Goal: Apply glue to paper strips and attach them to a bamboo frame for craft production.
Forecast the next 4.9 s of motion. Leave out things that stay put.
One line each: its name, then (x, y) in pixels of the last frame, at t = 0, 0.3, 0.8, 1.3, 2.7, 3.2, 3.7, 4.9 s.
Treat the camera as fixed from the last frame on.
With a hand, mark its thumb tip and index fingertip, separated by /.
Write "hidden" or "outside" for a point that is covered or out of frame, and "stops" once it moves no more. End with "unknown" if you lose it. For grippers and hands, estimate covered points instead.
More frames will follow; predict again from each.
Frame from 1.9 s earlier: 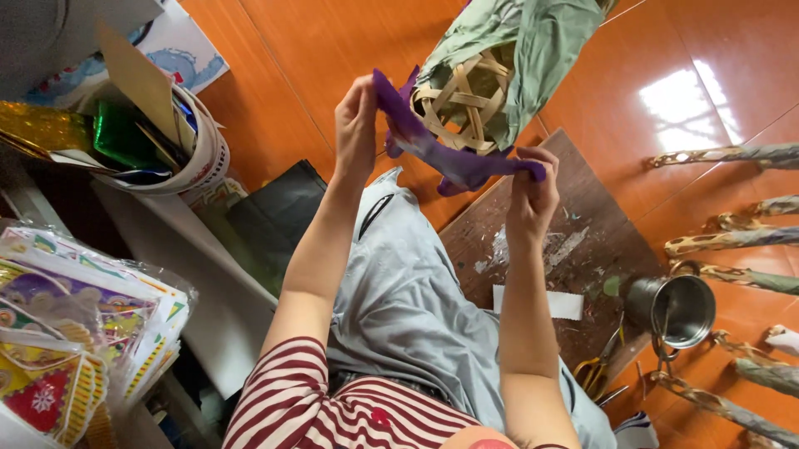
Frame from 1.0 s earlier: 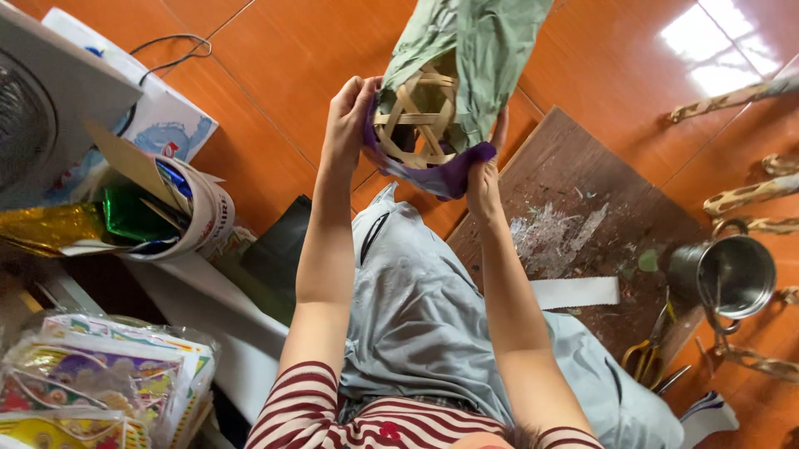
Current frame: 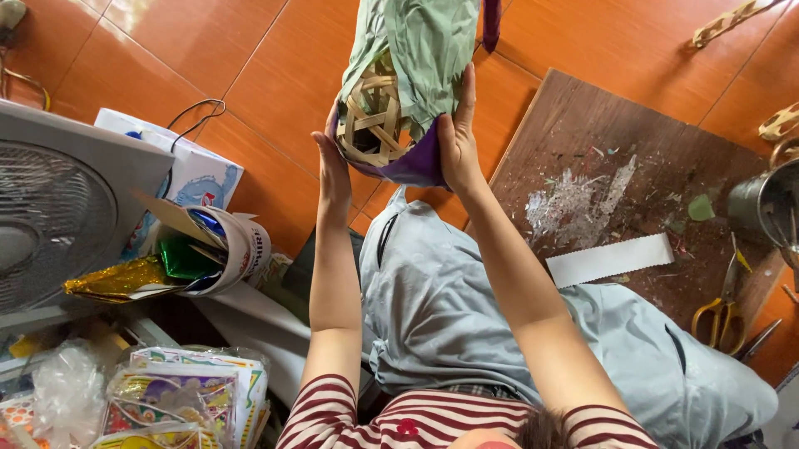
purple and white paper strip: (397, 167) (405, 172) (428, 177) stops
purple and white paper strip: (609, 259) (609, 259) (609, 259) (615, 268) (533, 197) (532, 198) (529, 201) (524, 210)
wooden glue stick: hidden hidden hidden outside (549, 244) (555, 285) (560, 211) (749, 254)
left hand: (313, 135)/(341, 102) (305, 130)/(332, 97) (491, 221)/(495, 206) (551, 263)/(551, 247) (517, 232)/(527, 235) (513, 228)/(514, 232) (512, 230)/(521, 230) (504, 247)/(505, 215)
right hand: (443, 113)/(472, 67) (463, 109)/(487, 74) (592, 246)/(604, 238) (755, 263)/(764, 259) (568, 286)/(559, 268) (563, 335)/(562, 314) (573, 251)/(568, 229) (691, 265)/(706, 246)

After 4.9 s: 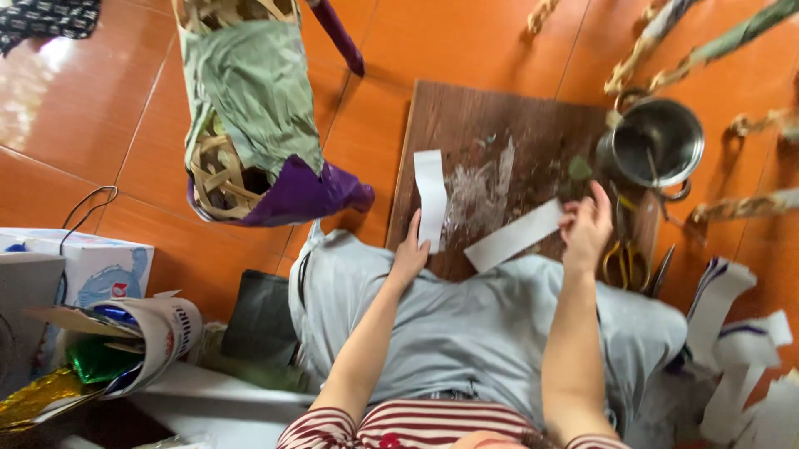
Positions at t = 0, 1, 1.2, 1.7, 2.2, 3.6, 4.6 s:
purple and white paper strip: (431, 200) (429, 201) (428, 198) (426, 191) (427, 227) (227, 186) (249, 190)
left hand: (427, 240)/(419, 210) (423, 236)/(432, 225) (423, 235)/(429, 226) (425, 232)/(420, 223) (416, 233)/(412, 224) (133, 168)/(153, 155) (159, 159)/(173, 134)
right hand: (582, 201)/(589, 181) (668, 227)/(646, 201) (675, 234)/(649, 202) (624, 209)/(600, 198) (445, 240)/(444, 211) (280, 166)/(271, 158) (277, 160)/(286, 109)

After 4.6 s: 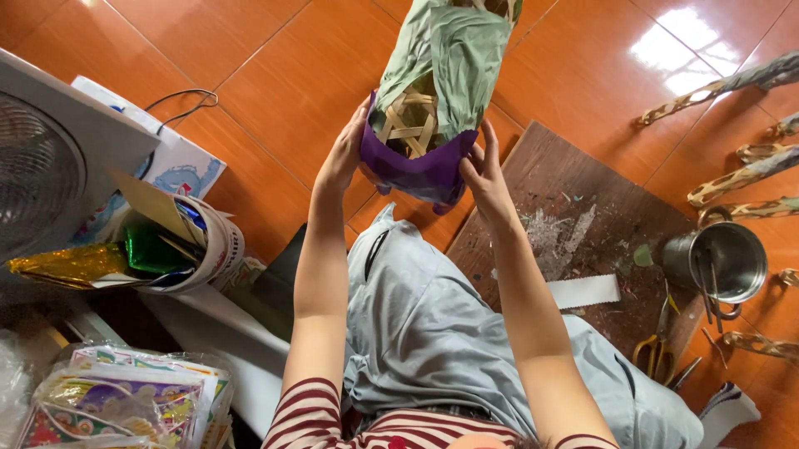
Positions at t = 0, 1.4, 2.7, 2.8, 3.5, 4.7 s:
purple and white paper strip: (416, 170) (419, 180) (409, 156) (409, 156) (410, 158) (417, 193)
left hand: (361, 108)/(374, 89) (351, 140)/(381, 109) (324, 146)/(349, 122) (329, 144)/(354, 119) (340, 130)/(378, 111) (515, 277)/(518, 274)
right hand: (461, 157)/(486, 117) (477, 137)/(506, 103) (489, 190)/(491, 170) (474, 194)/(487, 169) (446, 189)/(465, 158) (537, 273)/(532, 266)

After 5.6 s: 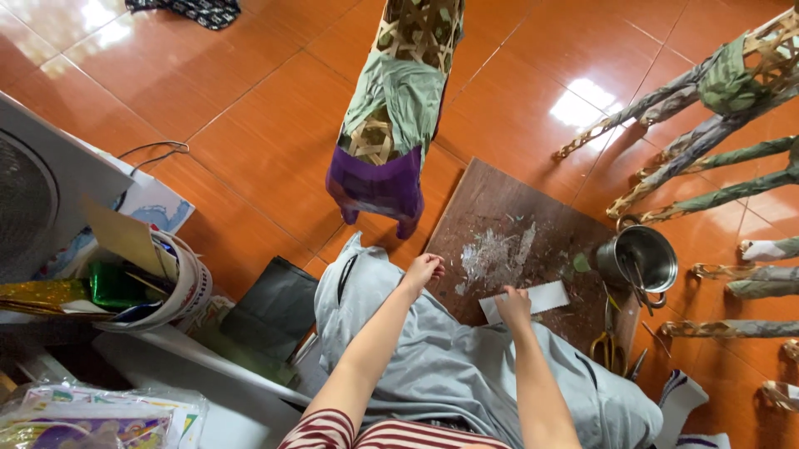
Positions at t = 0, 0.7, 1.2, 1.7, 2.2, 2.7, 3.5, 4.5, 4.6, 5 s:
purple and white paper strip: (531, 301) (530, 301) (535, 299) (541, 302) (506, 285) (471, 267) (474, 262) (490, 258) (489, 260) (478, 256)
left hand: (439, 254)/(445, 257) (438, 258)/(443, 260) (435, 258)/(440, 261) (434, 258)/(439, 260) (445, 264)/(452, 276) (445, 258)/(452, 269) (459, 271)/(465, 261) (463, 278)/(469, 275) (462, 276)/(469, 274) (457, 274)/(464, 271)
right hand: (494, 294)/(505, 283) (483, 302)/(502, 280) (483, 302)/(498, 277) (504, 294)/(515, 278) (478, 276)/(489, 261) (455, 277)/(458, 263) (488, 250)/(472, 247) (522, 227)/(529, 214) (524, 224)/(534, 213) (578, 235)/(581, 226)

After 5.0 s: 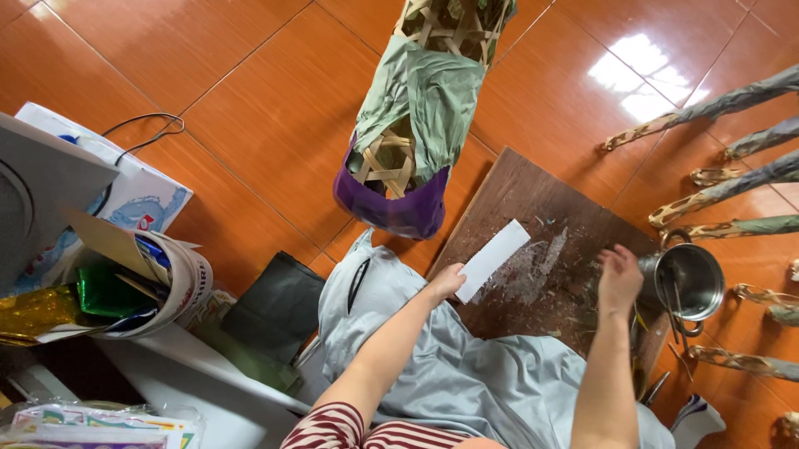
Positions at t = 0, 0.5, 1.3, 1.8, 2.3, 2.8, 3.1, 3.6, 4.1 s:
purple and white paper strip: (492, 259) (486, 259) (476, 259) (480, 255) (478, 258) (479, 254) (476, 252) (477, 254) (475, 261)
wooden glue stick: (668, 309) (668, 302) (666, 299) (679, 306) (675, 310) (660, 313) (658, 308) (674, 293) (660, 306)
left hand: (467, 275)/(474, 272) (468, 275)/(470, 271) (459, 274)/(459, 269) (462, 275)/(462, 270) (462, 274)/(457, 265) (461, 270)/(457, 262) (460, 270)/(459, 264) (459, 271)/(459, 268) (459, 277)/(458, 272)
right hand: (609, 255)/(613, 245) (644, 323)/(660, 320) (657, 311)/(663, 306) (695, 331)/(698, 316) (678, 337)/(676, 325) (657, 344)/(660, 334) (657, 331)/(661, 332) (664, 302)/(667, 299) (679, 321)/(663, 315)

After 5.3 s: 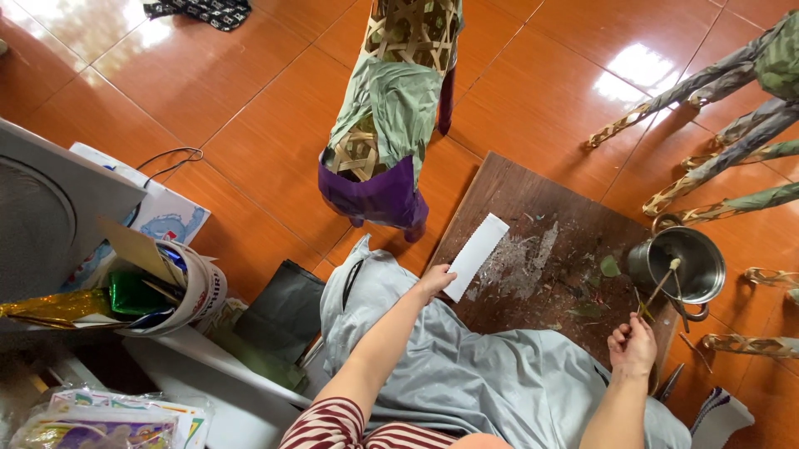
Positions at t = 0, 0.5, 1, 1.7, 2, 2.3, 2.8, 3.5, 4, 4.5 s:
purple and white paper strip: (476, 256) (478, 251) (485, 251) (489, 239) (489, 242) (487, 243) (483, 251) (483, 257) (491, 254) (498, 258)
wooden glue stick: (658, 289) (660, 276) (529, 244) (508, 282) (497, 296) (518, 298) (526, 249) (675, 263) (663, 280) (678, 268)
left hand: (459, 272)/(460, 268) (463, 275)/(468, 269) (470, 280)/(479, 268) (472, 267)/(481, 270) (473, 265)/(483, 267) (472, 266)/(483, 267) (469, 273)/(479, 274) (469, 279)/(479, 278) (476, 268)/(483, 268) (479, 251)/(494, 256)
right hand: (637, 315)/(633, 311) (642, 313)/(631, 305) (543, 288)/(542, 273) (524, 332)/(518, 315) (504, 348)/(502, 336) (523, 357)/(519, 343) (529, 299)/(524, 278) (635, 287)/(644, 280) (681, 303)/(672, 292) (513, 288)/(515, 266)

